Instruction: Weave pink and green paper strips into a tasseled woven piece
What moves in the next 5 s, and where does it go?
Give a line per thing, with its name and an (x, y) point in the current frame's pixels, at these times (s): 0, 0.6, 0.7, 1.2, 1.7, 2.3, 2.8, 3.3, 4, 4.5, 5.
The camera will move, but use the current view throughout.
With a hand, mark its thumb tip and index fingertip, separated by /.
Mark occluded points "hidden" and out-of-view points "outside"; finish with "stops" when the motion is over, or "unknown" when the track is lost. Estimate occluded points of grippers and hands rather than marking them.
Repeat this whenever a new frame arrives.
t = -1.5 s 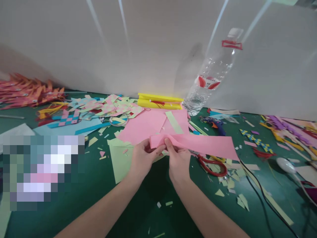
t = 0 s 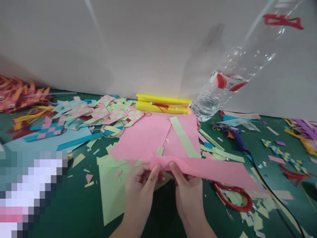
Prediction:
folded pink paper strip: (198, 168) (190, 165) (182, 162) (177, 163) (173, 163) (164, 167) (159, 164) (156, 164) (146, 159) (134, 165) (134, 166)
left hand: (161, 164)/(160, 173) (152, 162)/(153, 173) (149, 161)/(150, 172) (142, 161)/(144, 168) (141, 160)/(141, 167) (163, 169)/(158, 168) (158, 162)/(155, 165) (156, 162)/(150, 167) (146, 158)/(143, 166) (161, 163)/(157, 160) (159, 163)/(157, 161)
right hand: (172, 162)/(172, 160) (173, 161)/(170, 159) (174, 161)/(170, 161) (177, 159)/(174, 161) (175, 158)/(173, 163) (171, 162)/(170, 162) (170, 160)/(166, 162) (172, 160)/(167, 166) (174, 159)/(171, 160) (170, 161)/(166, 163) (170, 161)/(166, 170)

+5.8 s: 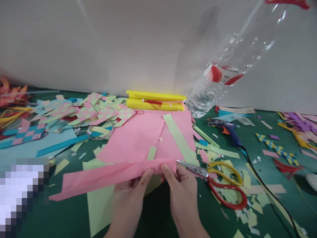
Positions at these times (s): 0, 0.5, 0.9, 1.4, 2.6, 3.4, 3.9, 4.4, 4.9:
folded pink paper strip: (120, 174) (120, 175) (119, 174) (114, 176) (149, 191) (148, 209) (148, 208) (148, 210) (135, 219)
left hand: (150, 167)/(146, 165) (152, 168)/(147, 166) (146, 166)/(143, 165) (145, 164)/(141, 162) (110, 190)/(100, 194) outside/(146, 211) outside/(158, 223) outside/(133, 235) outside
right hand: (163, 163)/(163, 177) (162, 164)/(164, 179) (151, 174)/(152, 169) (163, 164)/(161, 165) (190, 192)/(193, 199) outside/(154, 229) outside/(151, 226) (202, 232)/(188, 218) (236, 221)/(223, 211)

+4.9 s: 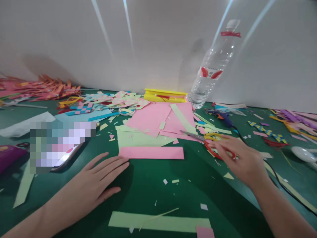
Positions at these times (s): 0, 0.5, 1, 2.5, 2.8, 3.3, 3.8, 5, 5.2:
folded pink paper strip: (152, 153) (142, 146) (136, 147) (137, 150) (137, 150) (136, 150) (141, 155) (148, 157) (149, 156)
red and yellow scissors: (210, 141) (211, 141) (210, 142) (196, 158) (197, 158) (189, 159) (198, 160) (190, 162) (191, 161)
left hand: (121, 186)/(132, 165) (160, 170)/(163, 153) (158, 153)/(163, 147) (157, 160)/(165, 147) (156, 161)/(165, 147) (158, 168)/(164, 146) (163, 161)/(171, 149) (148, 150)/(163, 152) (149, 151)/(165, 149)
right hand: (218, 147)/(211, 146) (214, 145)/(216, 140) (214, 144)/(215, 139) (202, 166)/(195, 148) (201, 167)/(195, 148) (193, 168)/(187, 149) (202, 169)/(194, 150) (194, 171)/(186, 153) (196, 170)/(188, 151)

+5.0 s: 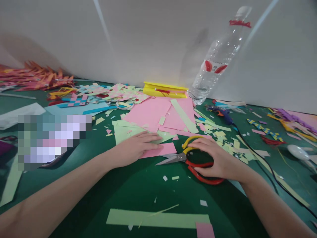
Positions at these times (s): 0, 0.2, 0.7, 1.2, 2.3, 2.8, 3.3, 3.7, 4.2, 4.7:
folded pink paper strip: (147, 153) (148, 152) (146, 152) (146, 154) (145, 153) (145, 153) (146, 154) (151, 155) (161, 155) (161, 155)
red and yellow scissors: (190, 159) (191, 157) (188, 155) (187, 158) (178, 162) (174, 164) (169, 165) (176, 166) (186, 162) (182, 163)
left hand: (147, 146)/(162, 148) (148, 147)/(164, 145) (152, 145)/(163, 147) (152, 144)/(163, 147) (151, 145)/(162, 147) (151, 144)/(163, 147) (152, 145)/(163, 147) (160, 153)/(169, 149) (171, 151)/(177, 149) (169, 147)/(175, 148)
right hand: (194, 168)/(186, 149) (196, 167)/(188, 147) (193, 164)/(184, 146) (192, 166)/(183, 148) (183, 171)/(175, 152) (180, 173)/(172, 155) (174, 175)/(168, 156) (183, 177)/(173, 157) (193, 171)/(182, 151) (190, 170)/(177, 153)

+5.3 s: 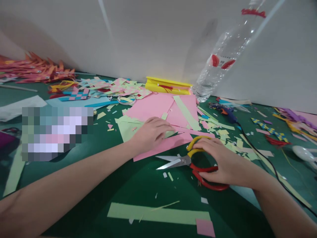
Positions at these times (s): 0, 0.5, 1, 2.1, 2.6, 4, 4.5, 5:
red and yellow scissors: (195, 162) (196, 163) (195, 163) (178, 160) (176, 160) (201, 140) (203, 131) (205, 130)
left hand: (166, 132)/(174, 132) (153, 143)/(161, 138) (154, 142)/(160, 138) (153, 144)/(161, 138) (154, 144)/(161, 137) (147, 128)/(149, 128) (158, 156)/(158, 146) (152, 147)/(153, 149)
right hand: (199, 172)/(190, 153) (200, 174)/(192, 153) (200, 174)/(191, 153) (183, 169)/(177, 151) (180, 170)/(173, 152) (201, 149)/(199, 132) (201, 137)/(208, 125) (185, 154)/(181, 140)

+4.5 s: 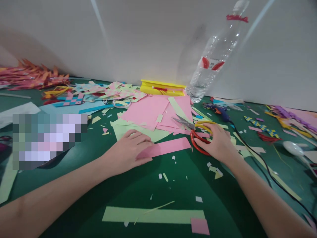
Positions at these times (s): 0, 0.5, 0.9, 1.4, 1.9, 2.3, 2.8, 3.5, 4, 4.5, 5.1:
folded pink paper strip: (161, 149) (161, 146) (157, 148) (156, 148) (153, 151) stops
left hand: (152, 158)/(153, 147) (146, 149)/(148, 151) (145, 145)/(147, 148) (142, 140)/(143, 142) (142, 143)/(143, 148) (141, 143)/(141, 149) (141, 147)/(141, 151) (141, 146)/(141, 150) (141, 147)/(142, 152) (140, 145)/(143, 151) (139, 152)/(135, 154)
right hand: (195, 137)/(201, 125) (179, 154)/(175, 141) (177, 148)/(173, 149) (173, 146)/(171, 138) (175, 147)/(172, 149) (175, 149)/(174, 152) (174, 150)/(174, 153) (174, 150)/(174, 153) (174, 149)/(174, 154) (175, 150)/(175, 154) (181, 152)/(181, 157)

